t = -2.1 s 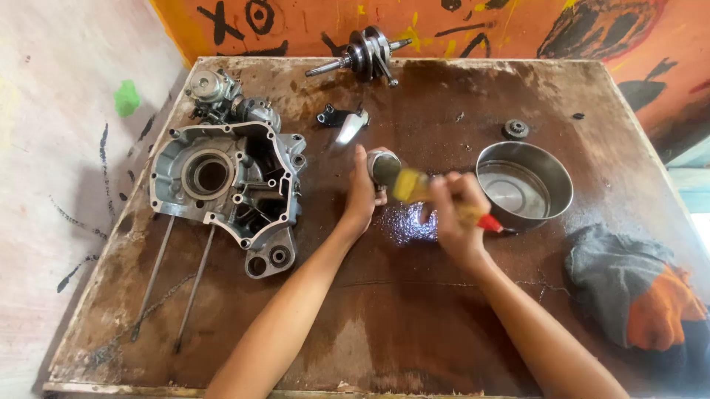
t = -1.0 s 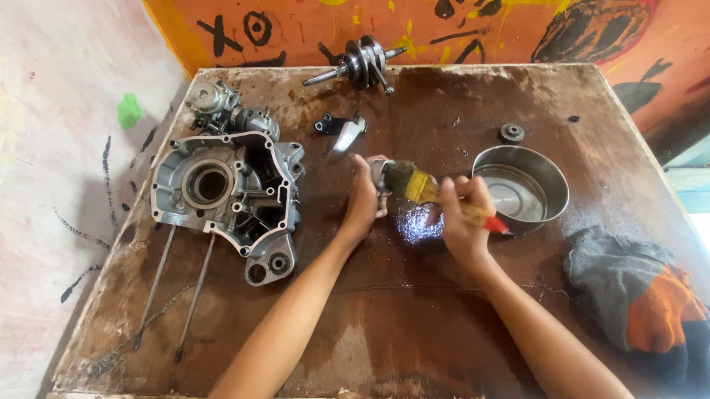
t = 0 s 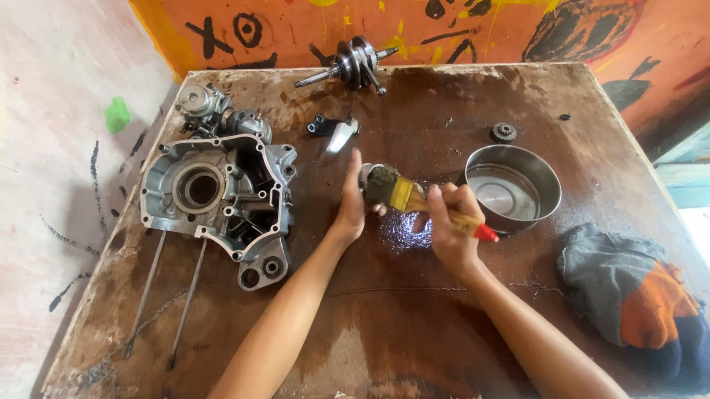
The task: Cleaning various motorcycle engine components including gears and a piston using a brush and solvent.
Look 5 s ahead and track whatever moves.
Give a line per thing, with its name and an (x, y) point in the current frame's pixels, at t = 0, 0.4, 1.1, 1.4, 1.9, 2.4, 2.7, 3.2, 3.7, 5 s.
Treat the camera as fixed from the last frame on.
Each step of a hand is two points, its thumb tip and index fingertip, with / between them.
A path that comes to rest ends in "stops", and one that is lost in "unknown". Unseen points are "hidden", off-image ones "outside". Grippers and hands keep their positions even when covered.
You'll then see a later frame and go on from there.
yellow paintbrush with red-tipped handle: (428, 204) (419, 210) (421, 214) (427, 207) (425, 206) (428, 203) (432, 201) (431, 203) (439, 165) (463, 107)
silver piston: (372, 181) (369, 178) (366, 181) (369, 177) (371, 182) (371, 180) (374, 180) (376, 181) (372, 150) (608, 235)
left hand: (354, 155)/(380, 186) (349, 158)/(374, 166) (335, 157)/(373, 173) (341, 157)/(377, 166) (336, 158)/(382, 189) (339, 157)/(382, 181) (345, 157)/(384, 165) (351, 158)/(386, 173) (393, 137)/(383, 137) (428, 92)/(425, 91)
right hand: (435, 192)/(440, 205) (424, 197)/(432, 211) (425, 201)/(435, 215) (433, 196)/(439, 209) (428, 196)/(436, 208) (429, 193)/(436, 209) (435, 190)/(442, 203) (433, 192)/(440, 205) (422, 155)/(438, 160) (435, 91)/(449, 88)

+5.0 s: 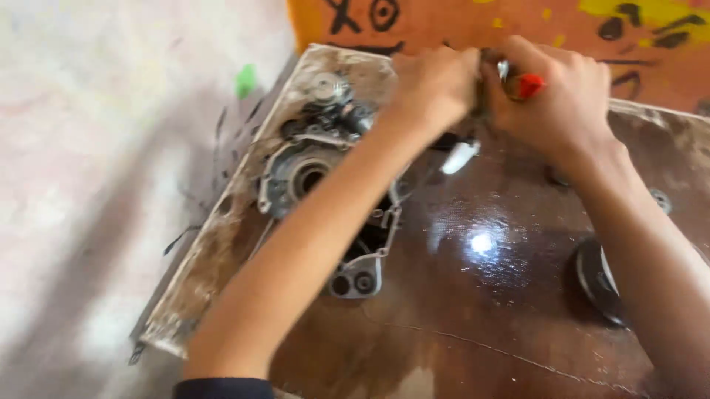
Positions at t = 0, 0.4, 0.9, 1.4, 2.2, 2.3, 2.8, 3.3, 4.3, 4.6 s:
yellow paintbrush with red-tipped handle: (515, 89) (416, 114) (387, 121) (398, 121) (495, 124) (481, 128) (469, 129) (427, 200) (421, 226) (423, 216)
yellow gear with metal hub: hidden (358, 158) (359, 164) (360, 137) (352, 157) (362, 161) (361, 184) (376, 172) stops
left hand: (472, 70)/(466, 69) (339, 147)/(343, 141) (362, 163)/(368, 161) (361, 133)/(364, 131) (344, 109)/(365, 125) (348, 122)/(375, 138) (336, 153)/(384, 167) (362, 149)/(397, 146) (358, 153)/(391, 147) (355, 152)/(388, 144)
right hand: (484, 68)/(501, 65) (388, 103)/(400, 100) (374, 114)/(384, 112) (387, 110)/(392, 110) (481, 97)/(499, 115) (467, 104)/(482, 117) (469, 104)/(473, 127) (434, 194)/(439, 205) (433, 211)/(438, 225) (426, 209)/(435, 220)

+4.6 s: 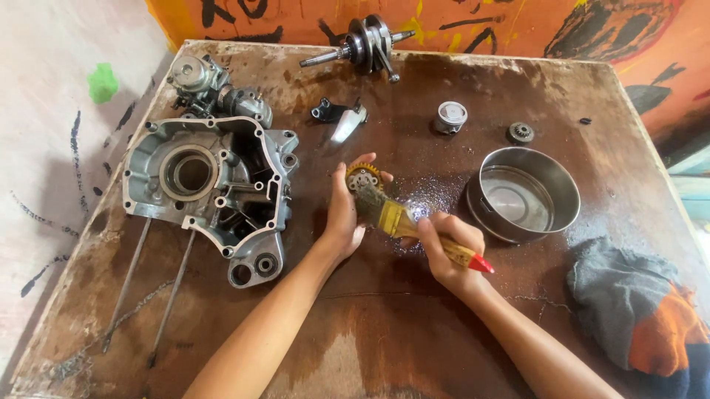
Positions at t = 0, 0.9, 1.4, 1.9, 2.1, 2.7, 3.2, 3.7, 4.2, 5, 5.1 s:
yellow paintbrush with red-tipped handle: (418, 231) (420, 225) (421, 230) (430, 228) (429, 224) (438, 222) (437, 219) (435, 220) (437, 217) (422, 229) (431, 224)
left hand: (345, 161)/(379, 153) (345, 159)/(381, 151) (346, 158)/(386, 152) (344, 160)/(387, 159) (343, 160)/(385, 160) (342, 163)/(383, 162) (345, 166)/(381, 179) (344, 167)/(386, 167) (345, 168)/(386, 169) (335, 162)/(382, 162) (333, 164)/(380, 162)
right hand: (421, 223)/(430, 234) (422, 219)/(432, 231) (424, 223)/(429, 234) (433, 219)/(437, 228) (430, 218)/(439, 232) (446, 216)/(450, 224) (444, 215)/(446, 221) (437, 217)/(440, 224) (442, 214)/(447, 223) (418, 228)/(430, 235) (438, 219)/(445, 226)

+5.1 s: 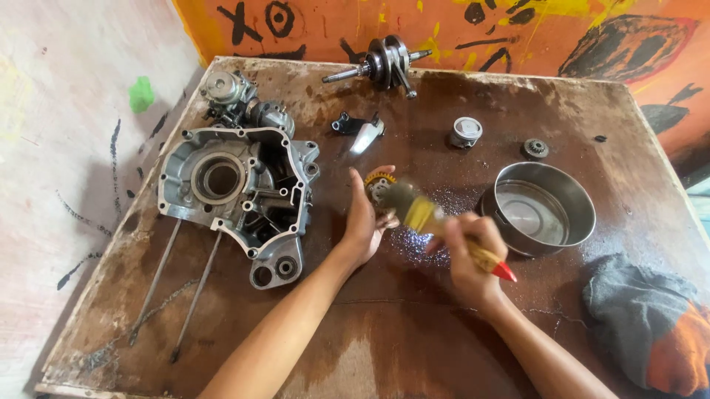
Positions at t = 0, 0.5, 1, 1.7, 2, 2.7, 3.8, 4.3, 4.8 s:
yellow paintbrush with red-tipped handle: (444, 231) (445, 229) (448, 226) (436, 246) (444, 233) stops
right hand: (451, 226)/(458, 233) (452, 220)/(458, 228) (453, 221)/(462, 229) (435, 239)/(443, 246) (448, 227)/(456, 236) (439, 234)/(448, 241) (446, 226)/(451, 234) (445, 231)/(451, 239) (442, 231)/(451, 238)

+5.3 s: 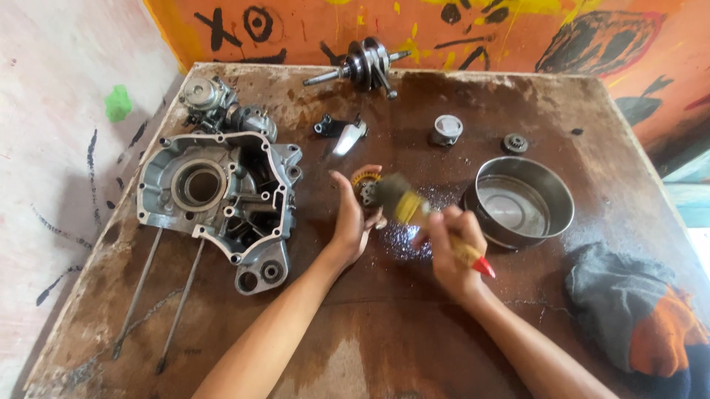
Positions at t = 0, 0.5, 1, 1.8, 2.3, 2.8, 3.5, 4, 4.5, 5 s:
left hand: (332, 174)/(380, 172) (334, 174)/(380, 171) (335, 174)/(381, 173) (358, 172)/(371, 179) (364, 174)/(381, 176) (360, 173)/(390, 173) (357, 176)/(389, 174) (356, 175)/(388, 176) (354, 174)/(391, 178) (358, 177)/(389, 182)
right hand: (433, 220)/(441, 228) (432, 223)/(441, 229) (432, 223)/(440, 230) (424, 229)/(432, 239) (422, 230)/(428, 236) (422, 229)/(431, 235) (441, 210)/(448, 215) (445, 210)/(453, 214) (439, 215)/(447, 222) (439, 216)/(447, 222)

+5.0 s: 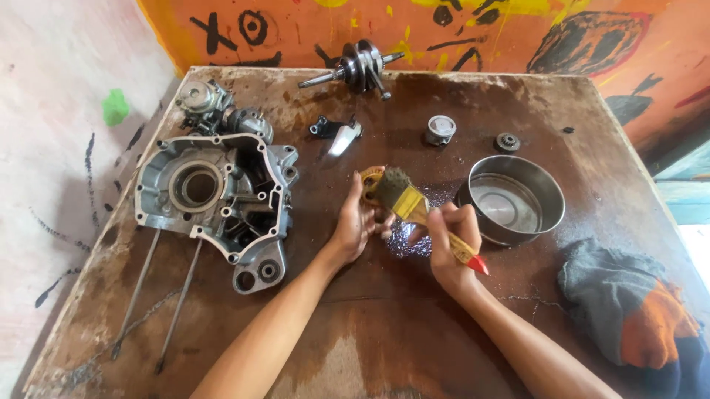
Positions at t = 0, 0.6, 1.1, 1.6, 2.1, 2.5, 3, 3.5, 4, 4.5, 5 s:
yellow paintbrush with red-tipped handle: (429, 219) (422, 238) (422, 237) (431, 227) (431, 229) (423, 225) (419, 227) (427, 223) (420, 227) (423, 230) (429, 228)
left hand: (353, 179)/(384, 184) (349, 178)/(383, 168) (358, 175)/(385, 169) (364, 178)/(383, 161) (364, 178)/(386, 164) (354, 177)/(389, 180) (357, 175)/(387, 172) (360, 182)/(392, 186) (347, 174)/(389, 189) (353, 176)/(382, 181) (359, 176)/(384, 169)
right hand: (432, 215)/(441, 221) (424, 231)/(432, 238) (424, 231)/(434, 238) (434, 218)/(440, 228) (438, 220)/(448, 229) (424, 221)/(435, 227) (421, 225)/(435, 229) (432, 220)/(443, 226) (424, 221)/(437, 227) (420, 225)/(436, 233) (431, 219)/(443, 231)

